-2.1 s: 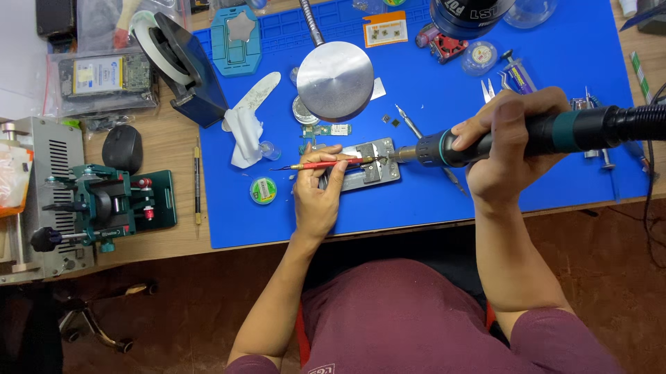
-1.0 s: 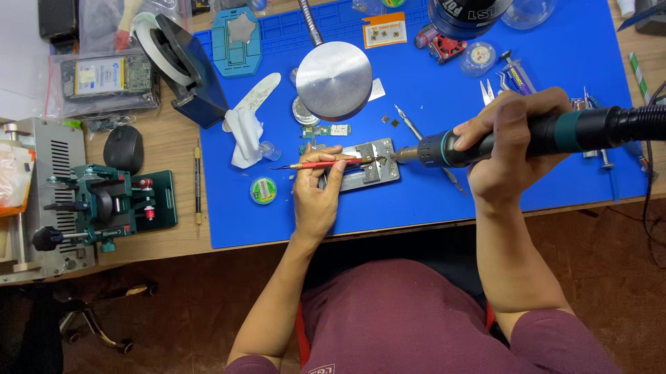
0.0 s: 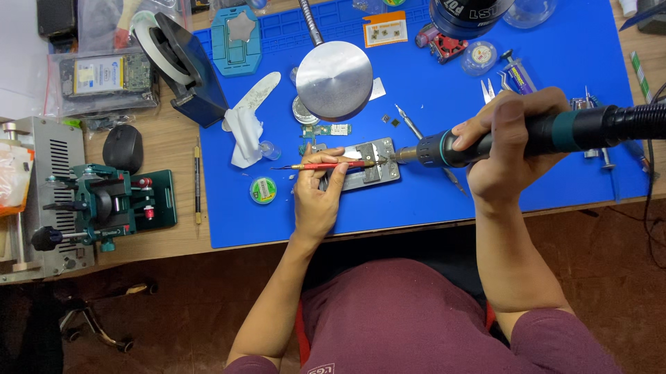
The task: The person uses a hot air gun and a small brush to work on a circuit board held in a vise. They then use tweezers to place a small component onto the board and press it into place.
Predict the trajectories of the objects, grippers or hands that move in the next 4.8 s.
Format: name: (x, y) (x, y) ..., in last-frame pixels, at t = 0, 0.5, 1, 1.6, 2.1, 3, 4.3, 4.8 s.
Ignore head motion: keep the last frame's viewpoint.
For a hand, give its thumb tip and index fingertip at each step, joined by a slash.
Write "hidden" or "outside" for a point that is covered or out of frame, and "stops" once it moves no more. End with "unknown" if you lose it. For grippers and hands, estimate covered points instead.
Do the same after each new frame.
black and teal hot air gun: (519, 137) (521, 152) (508, 146) stops
red-handled double-ended tool: (327, 165) (354, 220) stops
left hand: (345, 165)/(338, 162) (365, 210)/(370, 203) (367, 210)/(370, 202) (365, 211)/(373, 202) (366, 211)/(372, 201) (368, 211)/(372, 201) stops
right hand: (511, 101)/(512, 111) (512, 114)/(512, 122) (497, 112)/(499, 119) (495, 114)/(499, 121) (495, 112)/(498, 119) (499, 113)/(500, 120) stops

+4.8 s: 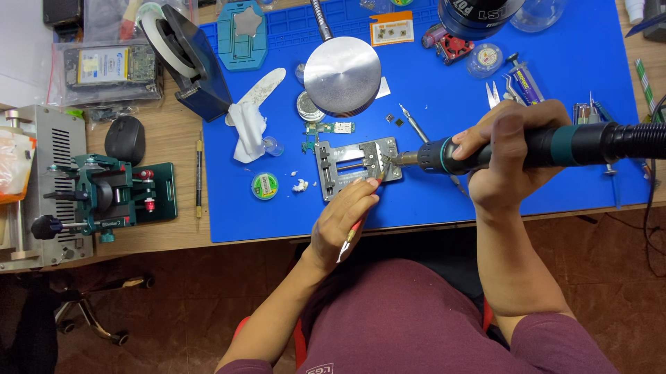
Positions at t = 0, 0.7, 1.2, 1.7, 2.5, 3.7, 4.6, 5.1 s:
black and teal hot air gun: (517, 150) (521, 150) (542, 150) (543, 145) (529, 142) stops
red-handled double-ended tool: (359, 218) (358, 214) (342, 199) (333, 169) stops
left hand: (372, 204)/(376, 195) (368, 202)/(376, 192) (357, 200)/(350, 186) (347, 167)/(346, 161) (348, 173)/(347, 168) stops
right hand: (510, 113)/(512, 122) (512, 111)/(512, 122) (538, 109)/(536, 119) (538, 105)/(527, 123) (523, 102)/(522, 114) stops

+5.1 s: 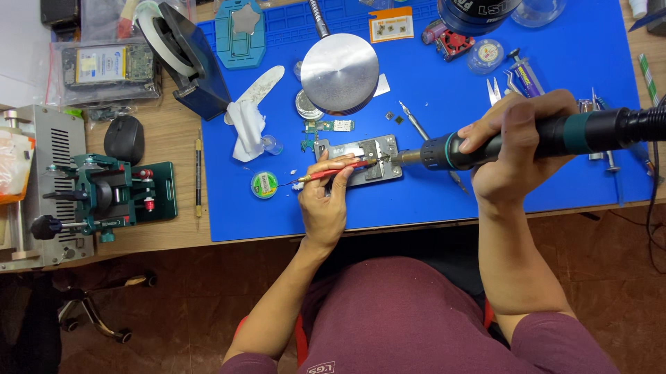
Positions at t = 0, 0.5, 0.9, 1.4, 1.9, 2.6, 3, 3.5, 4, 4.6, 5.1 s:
black and teal hot air gun: (527, 139) (576, 143) (576, 148) (539, 149) (532, 147) (553, 143) (557, 142) (551, 141) (552, 141) (558, 164) (540, 182)
red-handled double-ended tool: (330, 172) (329, 174) (337, 190) (346, 197) (348, 196) (340, 189) (340, 190) (340, 192) (343, 192) (357, 219) (374, 219)
left hand: (349, 169)/(344, 164) (343, 173)/(340, 167) (354, 187)/(346, 182) (364, 188)/(358, 185) (364, 188)/(359, 185) (359, 184)/(351, 179) (359, 185)/(353, 180) (361, 185)/(354, 180) (363, 185)/(357, 181) (373, 204)/(376, 199) (375, 206)/(387, 200)
right hand: (520, 101)/(519, 113) (590, 93)/(567, 116) (586, 102)/(559, 124) (531, 111)/(522, 128) (525, 108)/(522, 120) (552, 100)/(543, 114) (560, 97)/(547, 113) (551, 97)/(542, 111) (551, 98)/(541, 112) (557, 126)/(546, 136) (528, 146)/(521, 157)

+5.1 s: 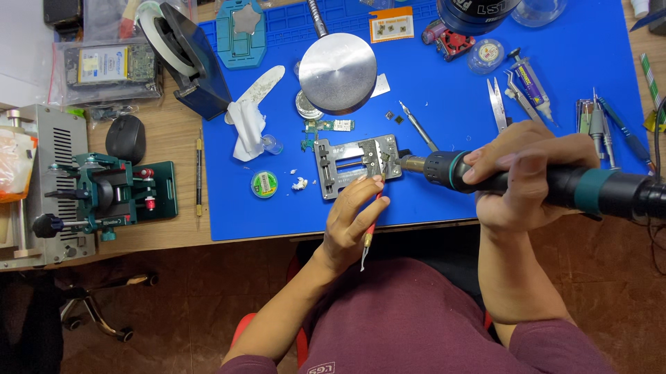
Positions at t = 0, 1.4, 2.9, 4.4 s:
black and teal hot air gun: (538, 182) (532, 177) (526, 173) (527, 173)
right hand: (526, 145)/(519, 156) (523, 139)/(522, 149) (515, 135)/(516, 144) (516, 138)/(515, 144)

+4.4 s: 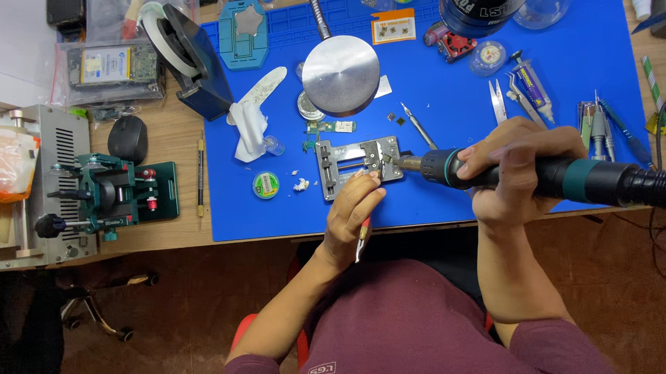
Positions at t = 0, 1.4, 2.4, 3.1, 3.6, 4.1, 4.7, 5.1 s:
black and teal hot air gun: (529, 175) (543, 161) outside outside outside outside outside outside
red-handled double-ended tool: (368, 214) (337, 168) (350, 176) (525, 130) (495, 118) stops
blue-handled small brush: (623, 129) (623, 129) (623, 129) (623, 129) hidden hidden hidden (413, 221)
left hand: (368, 196)/(381, 193) (349, 166)/(346, 158) (340, 170)/(336, 161) (453, 136)/(486, 116) (644, 152)/outside (585, 134)/(562, 151) (490, 159)/(513, 161) (401, 227)/(434, 201)
right hand: (517, 140)/(517, 146) (543, 122)/(534, 131) outside/(645, 140) outside outside outside outside outside

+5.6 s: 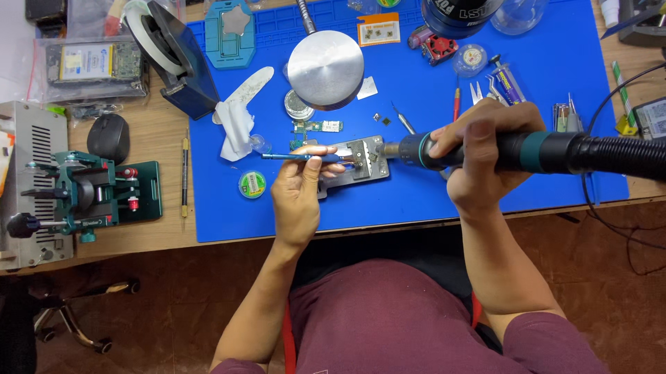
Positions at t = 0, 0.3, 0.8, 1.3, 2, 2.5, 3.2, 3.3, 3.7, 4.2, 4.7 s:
black and teal hot air gun: (494, 151) (486, 148) (498, 149) (561, 151) (531, 155) (517, 156) (496, 153) (487, 150) (492, 147) (501, 148) (501, 149)
blue-handled small brush: (307, 157) (314, 162) (316, 161) (338, 170) (336, 169) (337, 171) (317, 163) (317, 160) (326, 158) (335, 164) (336, 161)
left hand: (316, 158)/(326, 149) (330, 162)/(332, 150) (327, 161)/(330, 149) (347, 171)/(353, 164) (346, 170)/(352, 164) (346, 171)/(351, 163) (329, 164)/(331, 156) (326, 161)/(329, 152) (338, 160)/(341, 149) (344, 166)/(349, 159) (349, 161)/(354, 155)
right hand: (479, 116)/(481, 125) (471, 114)/(472, 124) (482, 112)/(487, 120) (570, 108)/(553, 119) (523, 117)/(519, 125) (509, 118)/(506, 124) (484, 118)/(484, 125) (474, 115)/(476, 124) (480, 113)/(482, 121) (489, 112)/(489, 121) (488, 112)/(488, 121)

